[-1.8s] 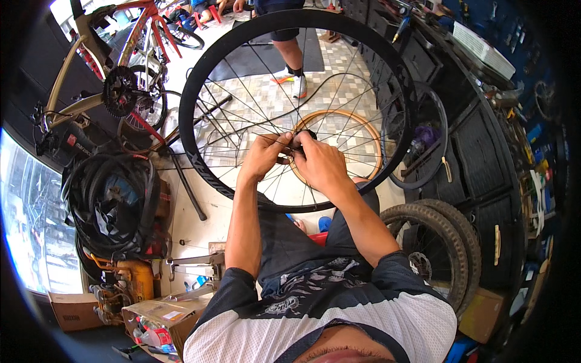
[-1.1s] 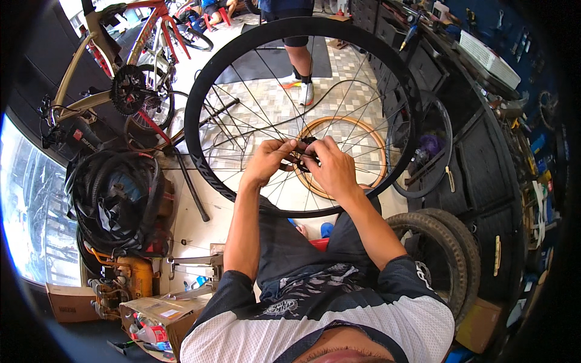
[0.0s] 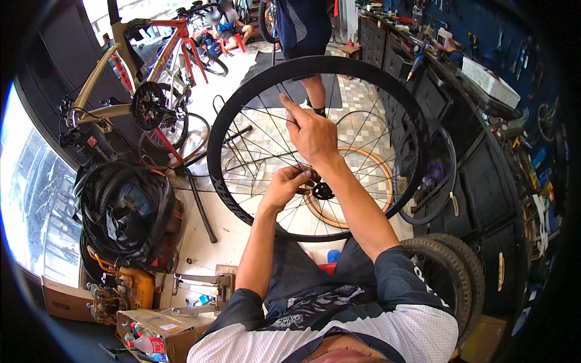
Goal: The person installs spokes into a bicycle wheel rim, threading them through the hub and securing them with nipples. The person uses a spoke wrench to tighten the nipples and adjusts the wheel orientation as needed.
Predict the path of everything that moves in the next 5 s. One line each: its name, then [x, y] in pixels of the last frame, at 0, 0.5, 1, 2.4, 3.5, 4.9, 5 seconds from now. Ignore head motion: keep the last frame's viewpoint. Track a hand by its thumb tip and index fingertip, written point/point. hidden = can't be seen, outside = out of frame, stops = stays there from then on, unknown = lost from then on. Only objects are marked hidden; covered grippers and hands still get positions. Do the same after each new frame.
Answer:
black deep-rim bicycle wheel: [318, 163] [318, 161] [317, 158] [325, 166] [311, 153] [321, 160] [321, 161]
thin black spoke: [292, 132] [320, 127] [345, 134] [331, 157] hidden [345, 141] [327, 140]
left hand: [309, 172]/[314, 173] [308, 168]/[292, 160] [307, 171]/[309, 166] [287, 184]/[293, 166] [303, 177]/[292, 160] [308, 182]/[314, 162] [305, 184]/[313, 163]
right hand: [288, 119]/[283, 100] [320, 116]/[325, 108] [356, 132]/[362, 109] [335, 162]/[332, 159] [437, 146]/[442, 134] [364, 128]/[363, 117] [329, 136]/[328, 124]

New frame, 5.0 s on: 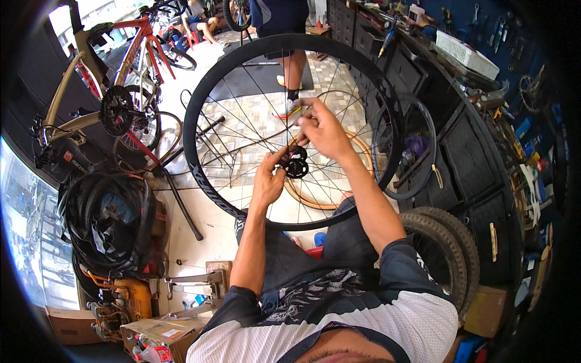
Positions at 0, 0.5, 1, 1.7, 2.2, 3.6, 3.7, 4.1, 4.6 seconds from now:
thin black spoke: [298, 123] [292, 116] [282, 99] [282, 103] [280, 101] [281, 108] stops
left hand: [279, 171]/[286, 148] [278, 119]/[257, 99] [262, 61]/[264, 61] [264, 66]/[270, 66] [261, 63]/[266, 64] [263, 65]/[268, 63] [261, 64]/[268, 62] [264, 69]/[268, 61] [268, 65]/[269, 62]
right hand: [299, 119]/[297, 105] [289, 109]/[292, 118] [282, 111]/[284, 87] [281, 120]/[282, 87] [280, 116]/[278, 82] [279, 120]/[284, 94] [280, 120]/[285, 94] stops

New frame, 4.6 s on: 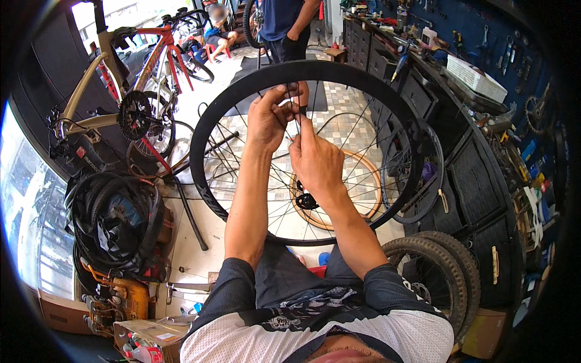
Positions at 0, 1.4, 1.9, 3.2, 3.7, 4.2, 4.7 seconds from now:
thin black spoke: [298, 130] [318, 143] [329, 139] [333, 141] [328, 139] stops
left hand: [286, 88]/[287, 85] [338, 81]/[317, 79] [335, 91]/[333, 91] [339, 95]/[338, 96] [338, 92]/[339, 92] [340, 95]/[338, 92] [341, 96]/[337, 92]
right hand: [297, 139]/[302, 117] [321, 151]/[311, 151] [319, 154]/[335, 126] [323, 156]/[333, 131] [319, 151]/[331, 126] stops

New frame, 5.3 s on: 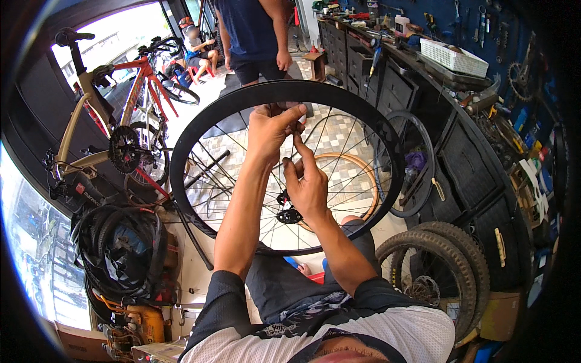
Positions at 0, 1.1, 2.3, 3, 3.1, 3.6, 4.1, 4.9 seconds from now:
black deep-rim bicycle wheel: [289, 180] [289, 179] [287, 181] [281, 176] [280, 179] [280, 175] [274, 179] [281, 177]
left hand: [299, 105]/[297, 104] [298, 106]/[301, 105] [300, 125]/[263, 101] [200, 168]/[191, 161] [208, 181]/[191, 172] [274, 201]/[263, 201] [278, 204]/[267, 208] [280, 198]/[276, 185]
right hand: [287, 164]/[295, 137] [288, 161]/[297, 134] [411, 174]/[415, 165] [378, 97]/[375, 108] [367, 102]/[369, 110] [374, 99]/[372, 107] [361, 109]/[370, 99] [269, 151]/[270, 143]

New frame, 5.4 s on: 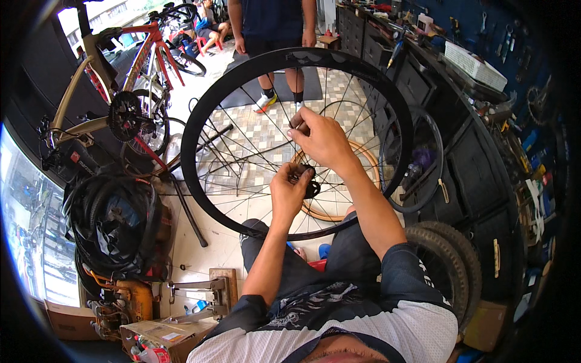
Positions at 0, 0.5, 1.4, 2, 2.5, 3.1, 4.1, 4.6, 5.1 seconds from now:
thin black spoke: [298, 138] [296, 136] [297, 135] [300, 134] [302, 135] [303, 137] [320, 123] [314, 127] [308, 129]
right hand: [291, 132]/[297, 128] [288, 128]/[291, 121] [295, 124]/[296, 123] [293, 128]/[302, 122] [299, 128]/[305, 126] [300, 141]/[307, 137] [321, 112]/[325, 108] [304, 122]/[318, 122] [300, 119]/[311, 116]

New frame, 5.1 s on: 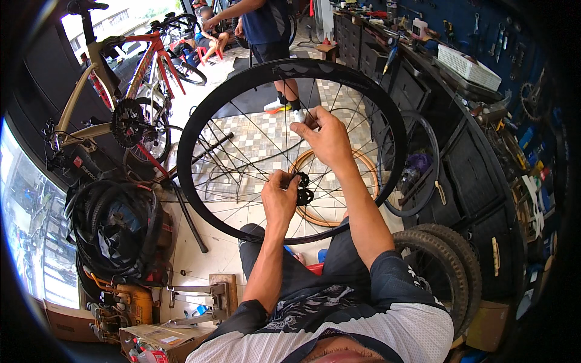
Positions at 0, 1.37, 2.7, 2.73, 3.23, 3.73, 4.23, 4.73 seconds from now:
thin black spoke: [302, 134] [300, 139] [302, 140] [302, 139] [299, 140] [299, 141] [315, 144] hidden
left hand: [297, 177]/[290, 178] [293, 181]/[290, 180] [295, 181]/[289, 181] [295, 181]/[289, 181] [293, 181]/[289, 177] [292, 182]/[289, 177] [291, 188]/[286, 182] [262, 179]/[271, 177]
right hand: [294, 125]/[305, 122] [300, 125]/[297, 121] [298, 128]/[307, 130] [299, 127]/[307, 129] [298, 127]/[303, 129] [298, 134]/[298, 132] [331, 124]/[323, 117] [480, 107]/[480, 92]

